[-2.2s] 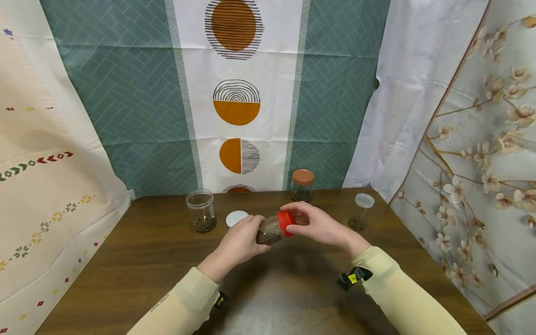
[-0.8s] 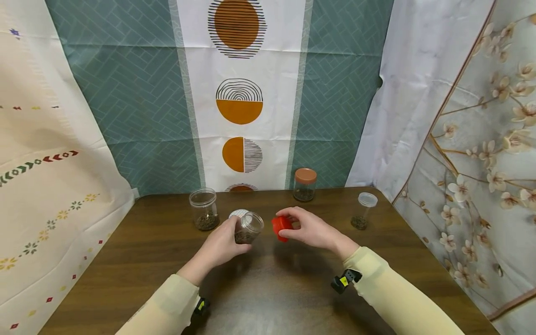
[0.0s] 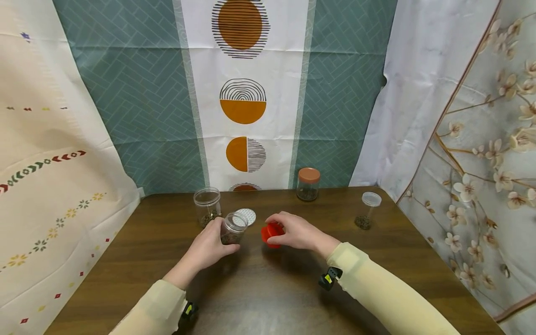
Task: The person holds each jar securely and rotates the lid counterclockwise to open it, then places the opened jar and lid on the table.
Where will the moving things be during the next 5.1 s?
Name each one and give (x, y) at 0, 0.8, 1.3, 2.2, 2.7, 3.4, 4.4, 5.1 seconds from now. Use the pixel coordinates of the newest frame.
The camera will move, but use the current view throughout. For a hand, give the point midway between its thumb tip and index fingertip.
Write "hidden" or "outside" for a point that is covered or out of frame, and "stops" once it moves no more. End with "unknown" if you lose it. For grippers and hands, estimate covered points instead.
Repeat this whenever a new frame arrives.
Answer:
small clear jar with dark contents: (233, 230) (221, 232) (214, 232) stops
red lid: (271, 235) (259, 237) (250, 239) (241, 239) stops
left hand: (229, 239) (220, 241) (215, 241) (212, 239) stops
right hand: (265, 233) (250, 236) (243, 237) (232, 239) stops

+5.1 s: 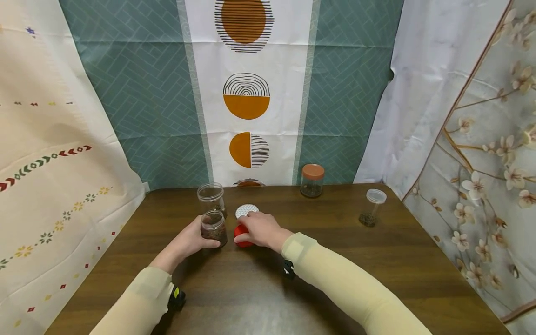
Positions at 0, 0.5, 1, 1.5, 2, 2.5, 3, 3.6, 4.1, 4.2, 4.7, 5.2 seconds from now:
left hand: (212, 232) (210, 223) (217, 215) (227, 214) (243, 216) (257, 216) unknown
right hand: (234, 233) (250, 224) (261, 223) (274, 221) (287, 219) (296, 218) (305, 212) (311, 206) (311, 199) (310, 197) (309, 192) (311, 186)

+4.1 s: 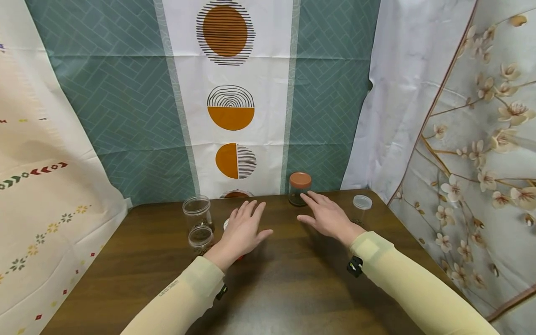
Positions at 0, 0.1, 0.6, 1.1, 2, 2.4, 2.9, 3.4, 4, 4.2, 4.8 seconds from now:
right hand: (298, 207) (298, 206) (296, 200) (298, 194) (292, 185) (289, 180) (286, 178) (285, 178) (286, 180) (287, 182) (286, 187)

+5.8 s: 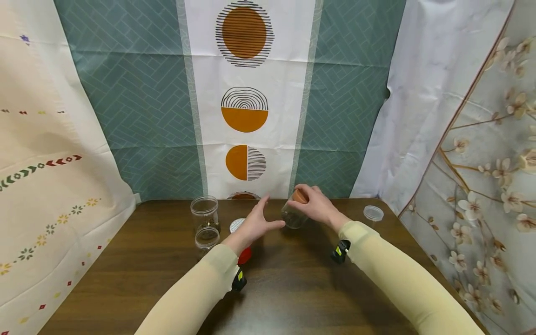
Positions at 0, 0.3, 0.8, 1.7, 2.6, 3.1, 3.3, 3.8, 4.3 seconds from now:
wide clear jar with dried herbs: (295, 214) (288, 216) (277, 218) (281, 225) (284, 231) stops
orange-brown lid: (300, 196) (297, 199) (291, 204) (295, 209) (298, 215) (300, 221) (301, 221) (300, 218) (296, 209)
left hand: (274, 208) (273, 211) (273, 217) (278, 225) (282, 233) stops
right hand: (290, 195) (286, 196) (280, 201) (284, 205) stops

